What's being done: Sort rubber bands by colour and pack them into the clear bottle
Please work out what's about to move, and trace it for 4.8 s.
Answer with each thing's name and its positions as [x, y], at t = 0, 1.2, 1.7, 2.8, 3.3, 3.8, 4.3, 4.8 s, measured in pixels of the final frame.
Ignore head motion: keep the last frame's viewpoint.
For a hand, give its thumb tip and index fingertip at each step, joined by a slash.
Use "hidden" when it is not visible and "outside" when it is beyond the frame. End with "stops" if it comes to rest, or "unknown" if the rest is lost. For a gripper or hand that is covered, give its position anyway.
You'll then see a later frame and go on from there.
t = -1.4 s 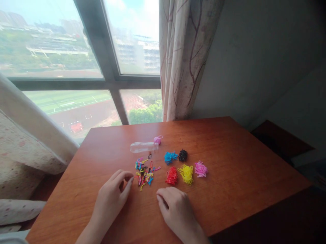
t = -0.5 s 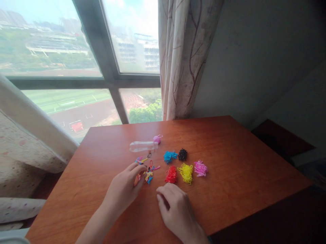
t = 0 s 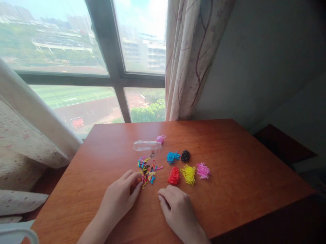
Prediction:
black rubber band: hidden [143, 180] [154, 189] [188, 156] hidden hidden hidden hidden
yellow rubber band: [145, 184] [145, 184] [145, 184] [145, 184] [145, 184] [146, 186] [154, 191] [169, 187]
left hand: [140, 182]/[142, 181] [137, 184]/[145, 182] [145, 191]/[154, 189] [140, 186]/[148, 185] [143, 188]/[144, 190] [140, 187]/[143, 189] [146, 192]/[151, 195] [146, 190]/[152, 191]
right hand: [163, 196]/[158, 199] [163, 195]/[158, 198] [160, 193]/[156, 193] [193, 159]/[190, 156] [169, 187]/[165, 190] [166, 194]/[162, 197] [162, 195]/[159, 199] [176, 190]/[172, 192]

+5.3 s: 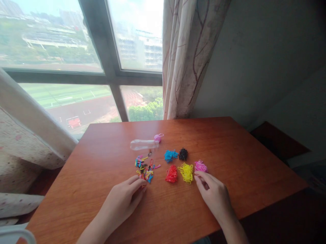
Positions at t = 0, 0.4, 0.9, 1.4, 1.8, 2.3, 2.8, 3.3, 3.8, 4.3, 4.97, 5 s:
blue rubber band: hidden hidden hidden hidden [150, 177] [147, 178] [168, 155] hidden hidden hidden hidden hidden
left hand: [142, 187]/[148, 189] [140, 186]/[146, 188] [143, 185]/[148, 182] [147, 180]/[150, 178] [147, 181]/[152, 176] [144, 182]/[147, 184] [164, 156]/[166, 158] [164, 154]/[165, 154] [140, 174]/[142, 174] [138, 181]/[141, 181] [136, 181]/[139, 181] [135, 181]/[138, 181]
right hand: [199, 178]/[194, 175] [191, 181]/[186, 180] [165, 199]/[161, 205] [166, 200]/[162, 206] [165, 199]/[161, 205] [165, 200]/[161, 204] [165, 200]/[161, 204] [165, 200]/[160, 203] [164, 197]/[160, 201] [155, 176]/[152, 173] [151, 173]/[151, 176] [151, 173]/[151, 176]

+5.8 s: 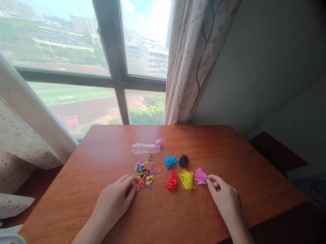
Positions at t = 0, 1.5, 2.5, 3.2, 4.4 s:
red rubber band: hidden [142, 184] [163, 186] hidden hidden
left hand: [135, 185]/[139, 184] [136, 188]/[138, 186] [156, 187]/[158, 190] [149, 177]/[151, 179] [136, 187]/[137, 189]
right hand: [208, 180]/[208, 180] [160, 202]/[156, 206] [159, 203]/[157, 209] [159, 204]/[156, 210] [162, 190]/[158, 192]

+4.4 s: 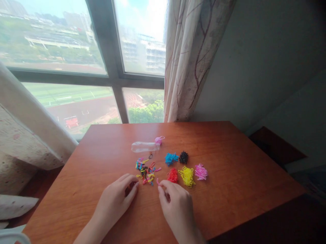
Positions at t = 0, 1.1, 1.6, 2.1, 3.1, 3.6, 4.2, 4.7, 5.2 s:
red rubber band: hidden hidden hidden [144, 181] [141, 180] [143, 181] [169, 176] hidden hidden
left hand: [137, 185]/[138, 187] [137, 185]/[139, 187] [139, 184]/[139, 186] [141, 184]/[143, 185] [138, 183]/[139, 182] [139, 184]/[141, 184] [163, 179]/[166, 184] [151, 173]/[153, 174] [135, 185]/[138, 182]
right hand: [163, 187]/[159, 189] [181, 186]/[176, 186] [160, 198]/[156, 201] [160, 198]/[156, 202] [160, 199]/[156, 204] [159, 199]/[156, 204] [159, 199]/[157, 204] [159, 200]/[156, 204] [156, 198]/[151, 198]

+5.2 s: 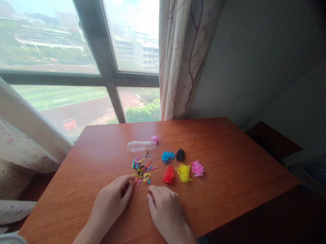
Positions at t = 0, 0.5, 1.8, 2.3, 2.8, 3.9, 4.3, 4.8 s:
pink rubber band: [139, 183] [138, 182] [201, 169] hidden hidden hidden hidden hidden
red rubber band: hidden hidden [136, 180] [136, 180] [137, 181] [170, 174] hidden hidden
left hand: [132, 184]/[135, 181] [132, 184]/[135, 179] [132, 183]/[136, 180] [134, 183]/[136, 180] [133, 183]/[135, 183] [163, 178]/[163, 182] [161, 174]/[161, 177] [145, 175]/[149, 175]
right hand: [153, 196]/[149, 196] [142, 188]/[140, 188] [205, 170]/[204, 170] [177, 183]/[172, 183] [160, 198]/[154, 200] [158, 200]/[156, 206] stops

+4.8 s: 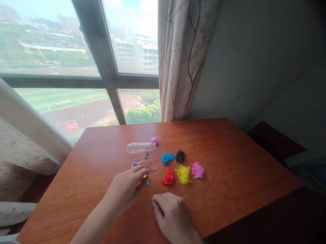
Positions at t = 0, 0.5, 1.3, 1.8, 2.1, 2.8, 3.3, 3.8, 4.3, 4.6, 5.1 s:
yellow rubber band: hidden [146, 178] [146, 178] [143, 180] [143, 182] [144, 185] [166, 179] [186, 177] hidden hidden hidden
left hand: [145, 177]/[149, 177] [134, 187]/[137, 189] [134, 187]/[139, 188] [135, 187]/[138, 189] [134, 187]/[138, 189] [134, 187]/[138, 189] [135, 187]/[138, 189] [135, 187]/[137, 190] [135, 187]/[137, 190] [135, 187]/[139, 187] [138, 186]/[141, 187]
right hand: [158, 204]/[154, 208] [158, 198]/[153, 198] [152, 182]/[150, 181] [150, 182]/[147, 183] [151, 184]/[148, 181] [152, 188]/[148, 189] [173, 183]/[168, 185] [191, 181]/[189, 181] [188, 182]/[184, 182] [164, 193]/[158, 195] [153, 193]/[149, 196]

